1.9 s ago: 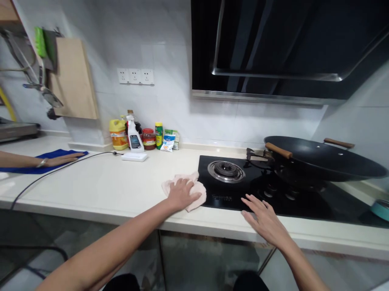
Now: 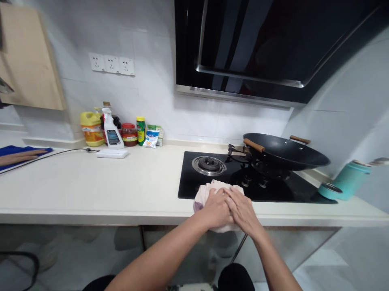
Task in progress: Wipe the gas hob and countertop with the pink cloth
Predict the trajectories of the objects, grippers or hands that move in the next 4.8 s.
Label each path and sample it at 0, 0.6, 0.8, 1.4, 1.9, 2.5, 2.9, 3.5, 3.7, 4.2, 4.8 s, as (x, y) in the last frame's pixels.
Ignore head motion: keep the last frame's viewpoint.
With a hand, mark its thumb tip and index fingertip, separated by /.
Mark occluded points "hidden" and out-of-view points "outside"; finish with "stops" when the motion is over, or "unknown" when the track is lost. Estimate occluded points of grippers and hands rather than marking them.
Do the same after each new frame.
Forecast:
pink cloth: (219, 204) (138, 208) (139, 208) (235, 209) (283, 206) (202, 210) (215, 188) (224, 179) (229, 175) (225, 163) (201, 155)
left hand: (238, 216)/(239, 203) (146, 222)/(154, 202) (144, 227)/(149, 204) (154, 200)/(155, 195) (155, 192)/(153, 191) (155, 193)/(153, 191) (154, 194)/(153, 191) stops
right hand: (228, 200)/(223, 190) (131, 227)/(142, 192) (135, 230)/(143, 196) (244, 209)/(247, 190) (287, 197)/(294, 194) (198, 201)/(201, 193) (212, 178)/(216, 176) (222, 172)/(227, 170) (225, 168)/(228, 167) (221, 160)/(224, 157) (199, 156)/(201, 154)

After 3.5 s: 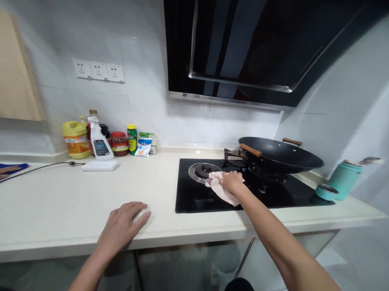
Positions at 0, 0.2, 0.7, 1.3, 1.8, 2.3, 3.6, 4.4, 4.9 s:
pink cloth: (223, 187) (227, 182) (223, 169) (198, 162) (196, 162) (185, 173) (214, 182) (226, 173) (215, 166)
right hand: (221, 180)/(225, 177) (223, 174)/(226, 174) (218, 166)/(221, 163) (195, 163)/(197, 161) (189, 162)/(192, 163) (180, 162)/(184, 171) (210, 185)/(208, 182) (220, 176)/(223, 174) unknown

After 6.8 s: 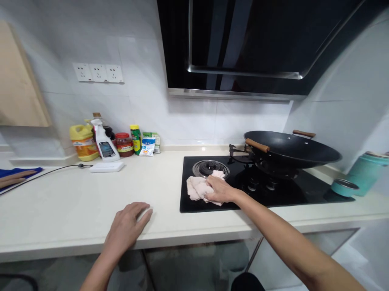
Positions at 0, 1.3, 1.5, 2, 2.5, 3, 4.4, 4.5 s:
pink cloth: (202, 188) (192, 211) (192, 203) (226, 178) (224, 186) (219, 187) (225, 199) (227, 192)
right hand: (205, 198)/(207, 189) (196, 218)/(195, 208) (200, 208)/(197, 197) (228, 170)/(230, 165) (236, 176)/(237, 168) (211, 189)/(216, 179) (227, 197)/(227, 197) (226, 187)/(226, 186)

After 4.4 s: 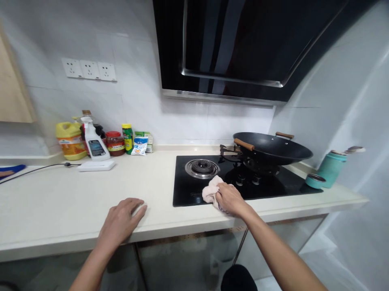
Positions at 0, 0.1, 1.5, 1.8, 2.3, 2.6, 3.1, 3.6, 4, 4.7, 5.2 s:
pink cloth: (216, 193) (217, 187) (184, 160) (177, 164) (174, 183) (176, 201) (209, 198) (203, 213) (164, 221) (246, 204) (221, 199)
right hand: (218, 191)/(217, 192) (217, 182)/(217, 182) (181, 157)/(187, 156) (174, 163)/(178, 160) (173, 185)/(176, 179) (171, 209)/(176, 198) (213, 204)/(209, 194) (205, 214)/(202, 203) (167, 224)/(169, 212) (245, 197)/(244, 189) (219, 192)/(219, 186)

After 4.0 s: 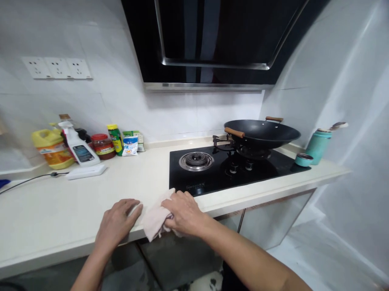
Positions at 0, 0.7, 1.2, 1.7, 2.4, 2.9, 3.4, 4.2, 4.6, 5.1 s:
pink cloth: (160, 218) (239, 191) (216, 190) (222, 164) (219, 185) (243, 192) (283, 180) (224, 199) (217, 174) (231, 192)
right hand: (163, 222)/(165, 210) (239, 185)/(237, 177) (213, 183)/(213, 178) (212, 159)/(217, 154) (210, 179)/(209, 174) (237, 184)/(234, 178) (279, 171)/(280, 164) (219, 187)/(215, 181) (209, 168)/(211, 164) (230, 190)/(225, 182)

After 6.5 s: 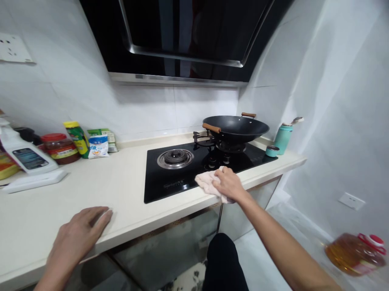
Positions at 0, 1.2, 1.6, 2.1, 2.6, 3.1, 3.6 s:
pink cloth: (214, 184) (168, 207) (189, 193) (196, 191) (177, 197) (144, 210) (134, 213)
left hand: (108, 213)/(108, 214) (158, 206)/(164, 196) (188, 182)/(189, 177) (212, 186)/(204, 176) (190, 192)/(191, 186) (159, 202)/(162, 193) (148, 205)/(154, 195)
right hand: (214, 181)/(215, 176) (185, 179)/(176, 178) (203, 170)/(196, 171) (220, 168)/(217, 165) (215, 172)/(214, 170) (214, 173)/(212, 172) (214, 174)/(211, 173)

